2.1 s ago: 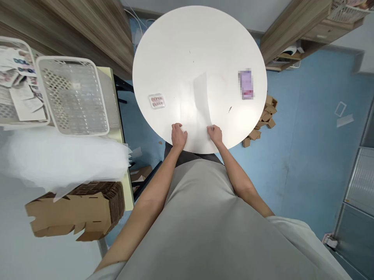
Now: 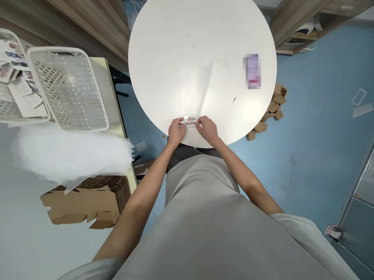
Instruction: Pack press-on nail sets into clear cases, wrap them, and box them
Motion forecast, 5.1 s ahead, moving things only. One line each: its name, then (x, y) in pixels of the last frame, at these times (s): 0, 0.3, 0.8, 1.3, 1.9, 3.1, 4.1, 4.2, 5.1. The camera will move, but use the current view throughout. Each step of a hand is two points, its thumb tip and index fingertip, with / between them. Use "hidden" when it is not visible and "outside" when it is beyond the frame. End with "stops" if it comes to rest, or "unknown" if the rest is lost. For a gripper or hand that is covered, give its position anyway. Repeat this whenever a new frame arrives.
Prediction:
white foam wrap sheet: (198, 97) (188, 95) (188, 99) (187, 99) (193, 104) (191, 105) (190, 99) (189, 97) (193, 109)
left hand: (184, 124)/(185, 118) (184, 119)/(185, 123) (182, 121)/(182, 121) (180, 121)/(179, 120) (189, 118)/(187, 122) (187, 129)/(193, 121) (188, 114)/(185, 108) (189, 114)/(190, 107) (192, 126)/(192, 119)
right hand: (196, 122)/(198, 126) (183, 124)/(184, 127) (195, 119)/(198, 119) (190, 118)/(194, 121) (196, 120)/(199, 123) (202, 131)/(193, 121) (194, 113)/(195, 108) (194, 114)/(192, 109) (197, 125)/(197, 120)

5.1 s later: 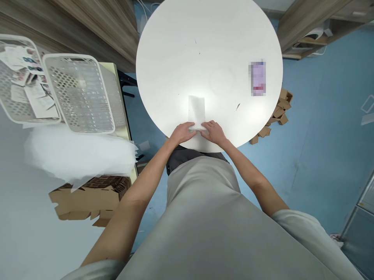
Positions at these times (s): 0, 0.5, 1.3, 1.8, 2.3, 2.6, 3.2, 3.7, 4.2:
white foam wrap sheet: (197, 114) (195, 112) (195, 119) (197, 120) (197, 119) (199, 122) (186, 131) (166, 107) (163, 105)
left hand: (195, 131)/(195, 124) (194, 117)/(193, 125) (195, 133)/(197, 119) (194, 123)/(194, 122) (192, 118)/(192, 111) (194, 124)/(195, 120) (183, 126)/(183, 123) (164, 106)/(162, 102) (159, 103)/(155, 101)
right hand: (200, 130)/(200, 125) (202, 120)/(205, 121) (200, 131)/(198, 119) (199, 123)/(202, 123) (200, 124)/(205, 124) (200, 124)/(205, 123) (185, 120)/(189, 119) (168, 105)/(171, 100) (165, 99)/(171, 97)

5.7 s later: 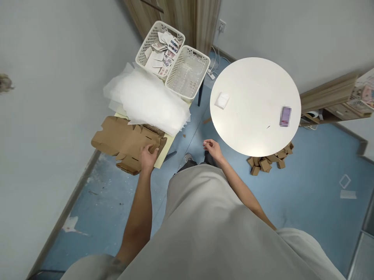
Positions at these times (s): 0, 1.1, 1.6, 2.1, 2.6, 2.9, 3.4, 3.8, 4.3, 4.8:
brown cardboard mailer box: (126, 144) hidden (257, 108) (250, 122) (248, 121) (249, 121) (248, 125) stops
right hand: (204, 141)/(204, 143) (239, 135)/(236, 136) (271, 129)/(262, 128) (265, 139)/(264, 138) (255, 123)/(257, 120) (252, 123)/(255, 120) (245, 144)/(253, 127) (249, 139)/(254, 126) (249, 140)/(253, 126) (246, 143)/(253, 127)

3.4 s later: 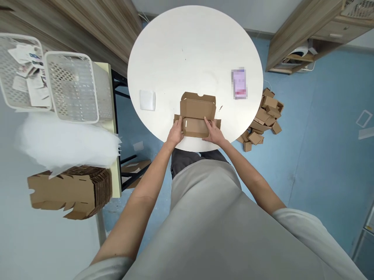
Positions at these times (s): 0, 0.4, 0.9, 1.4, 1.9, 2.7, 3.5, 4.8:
left hand: (183, 133)/(182, 115) (184, 130)/(186, 122) (189, 125)/(186, 116) (187, 127)/(186, 125) (188, 125)/(186, 125) (185, 127)/(186, 126) (185, 127)/(187, 126) (155, 104)/(142, 96)
right hand: (202, 139)/(204, 116) (205, 133)/(204, 114) (205, 133)/(204, 115) (203, 138)/(204, 116) (201, 137)/(205, 115) (218, 127)/(221, 121) (210, 129)/(210, 130) (206, 135)/(206, 140)

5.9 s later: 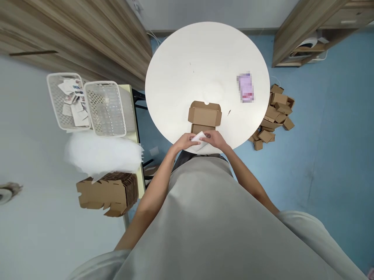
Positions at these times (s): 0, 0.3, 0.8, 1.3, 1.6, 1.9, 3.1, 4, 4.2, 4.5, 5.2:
brown cardboard mailer box: (205, 119) (205, 119) (205, 119) (205, 119) (205, 119) (205, 119) (206, 122) (203, 138) (203, 139) (202, 141) (203, 129)
left hand: (201, 143)/(199, 141) (203, 136)/(199, 133) (199, 133)/(199, 130) (198, 134)/(200, 130) (197, 134)/(198, 129) (197, 134)/(198, 133) (197, 122)/(192, 111) (189, 144)/(188, 131) (189, 144)/(192, 138) (192, 145)/(190, 133) (189, 129)/(193, 122)
right hand: (200, 138)/(203, 138) (208, 135)/(208, 136) (208, 134)/(207, 135) (208, 137)/(207, 134) (204, 136)/(206, 133) (206, 135)/(207, 136) (216, 123)/(220, 118) (215, 147)/(216, 134) (216, 147)/(214, 137) (215, 148)/(213, 137) (216, 133)/(215, 123)

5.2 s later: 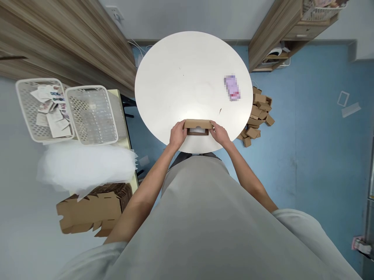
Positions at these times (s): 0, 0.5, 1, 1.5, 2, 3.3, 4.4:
brown cardboard mailer box: (198, 127) (198, 130) (199, 134) (199, 137) (199, 135) (199, 135) (211, 143)
left hand: (185, 128)/(188, 121) (186, 131)/(187, 123) (193, 144)/(188, 137) (190, 143)/(190, 142) (189, 144)/(188, 141) (188, 136)/(187, 132) (197, 142)/(196, 143)
right hand: (211, 129)/(209, 121) (211, 133)/(210, 126) (204, 144)/(209, 135) (208, 142)/(206, 144) (209, 144)/(208, 142) (210, 135)/(210, 137) (217, 140)/(216, 139)

